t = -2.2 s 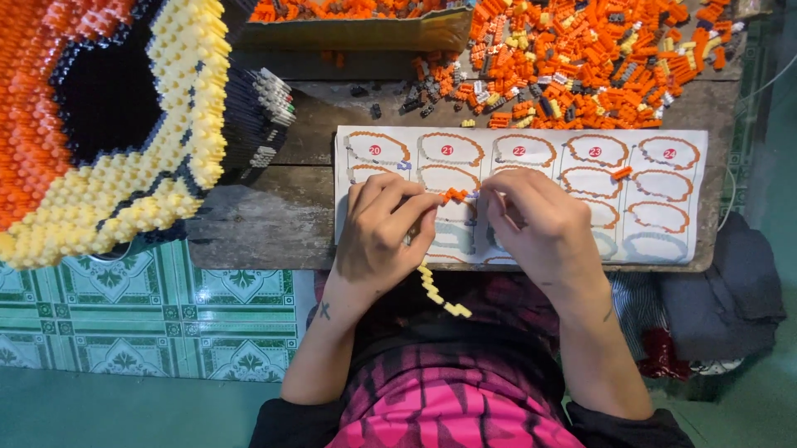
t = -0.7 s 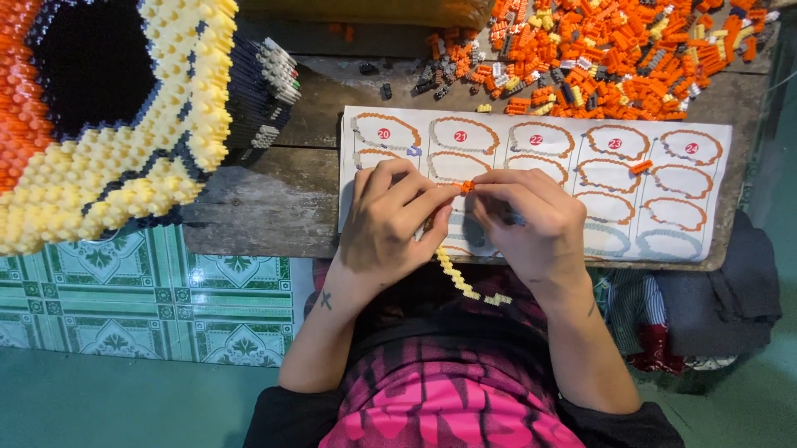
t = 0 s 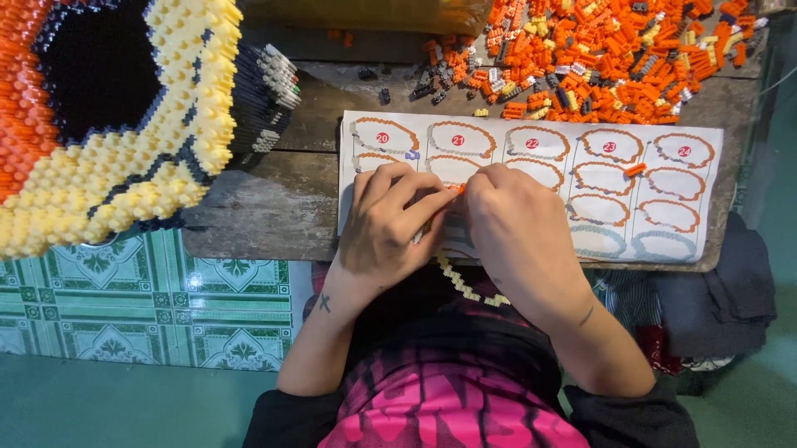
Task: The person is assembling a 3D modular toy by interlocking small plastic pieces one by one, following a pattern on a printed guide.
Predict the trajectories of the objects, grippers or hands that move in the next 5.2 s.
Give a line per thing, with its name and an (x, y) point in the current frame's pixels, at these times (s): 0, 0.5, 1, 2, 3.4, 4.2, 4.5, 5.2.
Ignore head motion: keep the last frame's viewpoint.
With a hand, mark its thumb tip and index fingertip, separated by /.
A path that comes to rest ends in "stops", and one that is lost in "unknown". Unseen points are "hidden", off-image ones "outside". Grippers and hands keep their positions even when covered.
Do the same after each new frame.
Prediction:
short ridged orange brick: hidden hidden hidden hidden hidden hidden (517, 110) (530, 148)
right hand: (479, 195)/(482, 200) (486, 199)/(483, 203) (470, 188)/(471, 189) (472, 188)/(471, 194) (522, 116)/(532, 101) (523, 104)/(537, 99) (525, 100)/(521, 106) (532, 157)/(537, 150)

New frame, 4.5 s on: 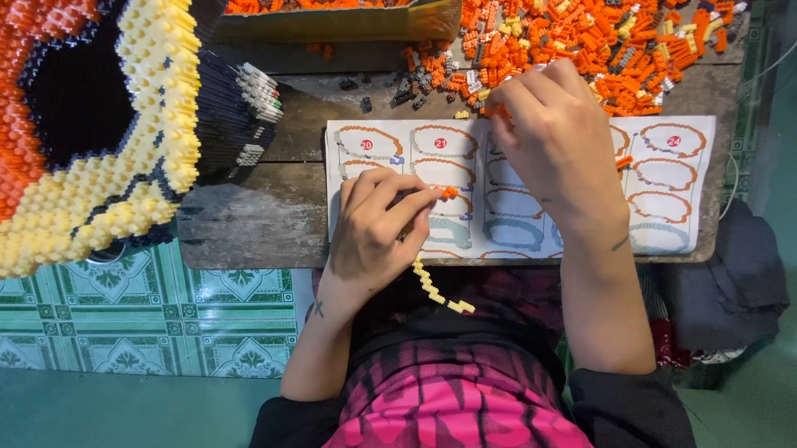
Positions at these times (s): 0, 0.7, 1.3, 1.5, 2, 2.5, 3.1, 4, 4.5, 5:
small orange brick: hidden hidden (489, 186) (478, 187) (452, 188) (452, 190) (449, 190) hidden hidden hidden
short ridged orange brick: (496, 111) (512, 147) (534, 156) (534, 156) (534, 156) (534, 156) (534, 156) (508, 169) (494, 176) (462, 185)
right hand: (503, 101)/(499, 106) (514, 156)/(518, 149) (497, 192)/(498, 188) (492, 186)/(484, 184) (464, 190)/(464, 191) (462, 189)/(463, 191) (466, 192)/(460, 195) (519, 170)/(512, 168) (498, 182)/(503, 179) (477, 185)/(472, 183)

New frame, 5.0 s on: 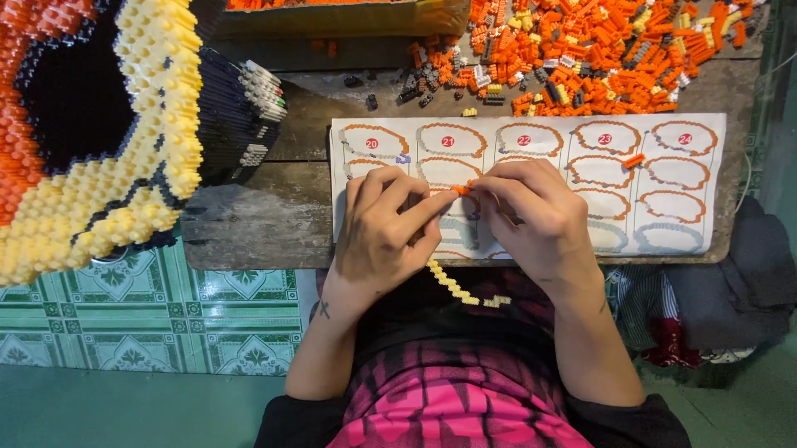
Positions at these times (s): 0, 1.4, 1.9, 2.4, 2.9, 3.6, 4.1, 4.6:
right hand: (484, 186)/(480, 184) (484, 189)/(471, 187) (482, 185)/(472, 190) (469, 212)/(463, 207) (469, 215)/(452, 199) (469, 208)/(458, 196) (476, 199)/(469, 194) (487, 199)/(478, 190)

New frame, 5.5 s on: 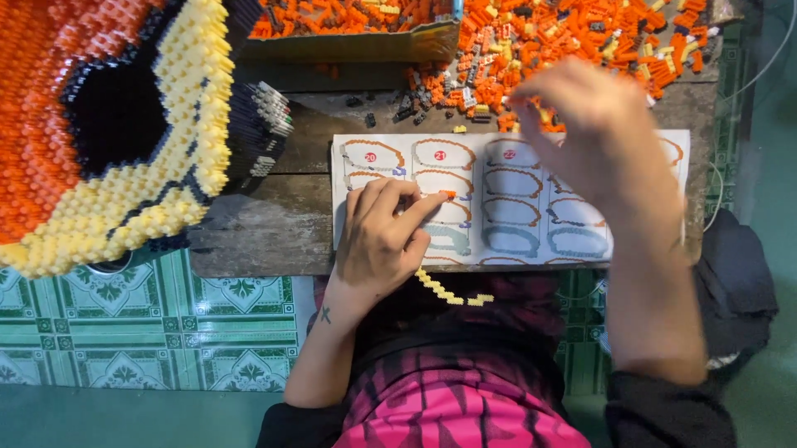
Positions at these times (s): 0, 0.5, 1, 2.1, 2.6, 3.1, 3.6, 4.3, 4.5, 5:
small orange brick: (506, 101) (464, 189) (454, 191) stops
right hand: (520, 102)/(518, 101) (477, 192)/(466, 190) (466, 193)/(458, 191) (466, 195)/(460, 190) (494, 177)/(486, 169) (494, 86)/(513, 91) (496, 88)/(500, 90) (490, 94)/(495, 90) (505, 86)/(504, 85) (510, 161)/(501, 151)

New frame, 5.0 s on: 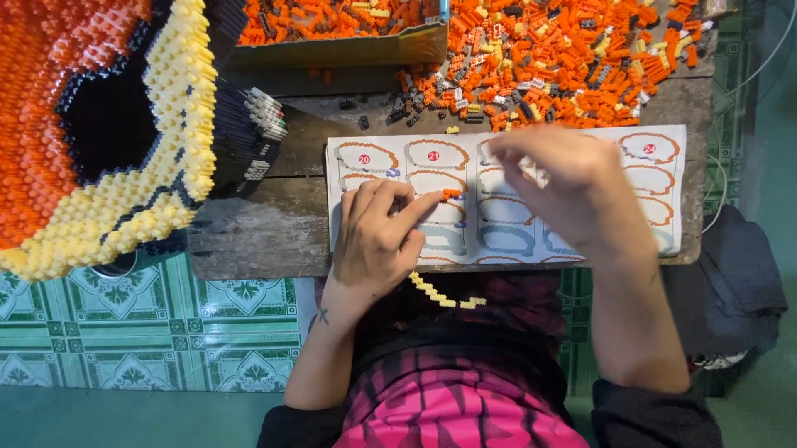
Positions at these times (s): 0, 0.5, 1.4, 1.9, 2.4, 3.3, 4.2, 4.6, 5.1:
curved orange and yellow brick chain: (415, 277) (414, 278) (412, 277) (412, 278) (410, 280) (436, 283) stops
left hand: (408, 226)/(437, 194) (411, 226)/(440, 192) (408, 226)/(438, 197) (409, 226)/(438, 198) (406, 221)/(430, 193) (489, 445)/(475, 411) (472, 233)/(478, 215) (465, 232)/(471, 224) (461, 219)/(457, 218)
right hand: (503, 161)/(493, 151) (489, 193)/(485, 193) (472, 196)/(462, 198) (470, 202)/(463, 199) (479, 90)/(483, 83) (491, 27)/(491, 24) (490, 212)/(488, 206) (485, 220)/(475, 206) (480, 218)/(480, 220)

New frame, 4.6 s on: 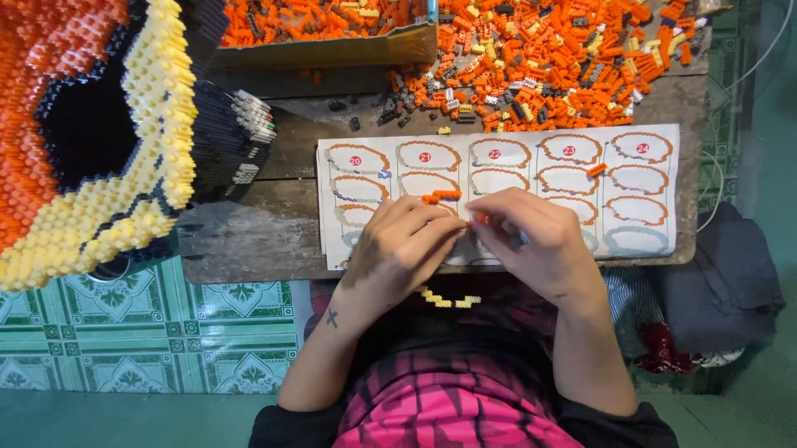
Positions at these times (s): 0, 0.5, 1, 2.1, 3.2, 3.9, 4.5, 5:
curved orange and yellow brick chain: (428, 295) (428, 295) (428, 295) (428, 295) (416, 282) stops
small orange brick: (479, 218) (463, 220) (462, 220) (460, 219) (469, 198) (465, 186) (453, 189) (452, 191)
left hand: (458, 233)/(463, 225) (453, 221)/(449, 219) (451, 222)/(449, 219) (453, 223)/(449, 221) (425, 202)/(436, 195) stops
right hand: (477, 221)/(467, 208) (473, 220)/(473, 222) (470, 215)/(471, 223) (473, 218)/(469, 224) (485, 200)/(477, 197) (480, 186)/(469, 186) (471, 183)/(461, 185) (469, 191)/(460, 190)

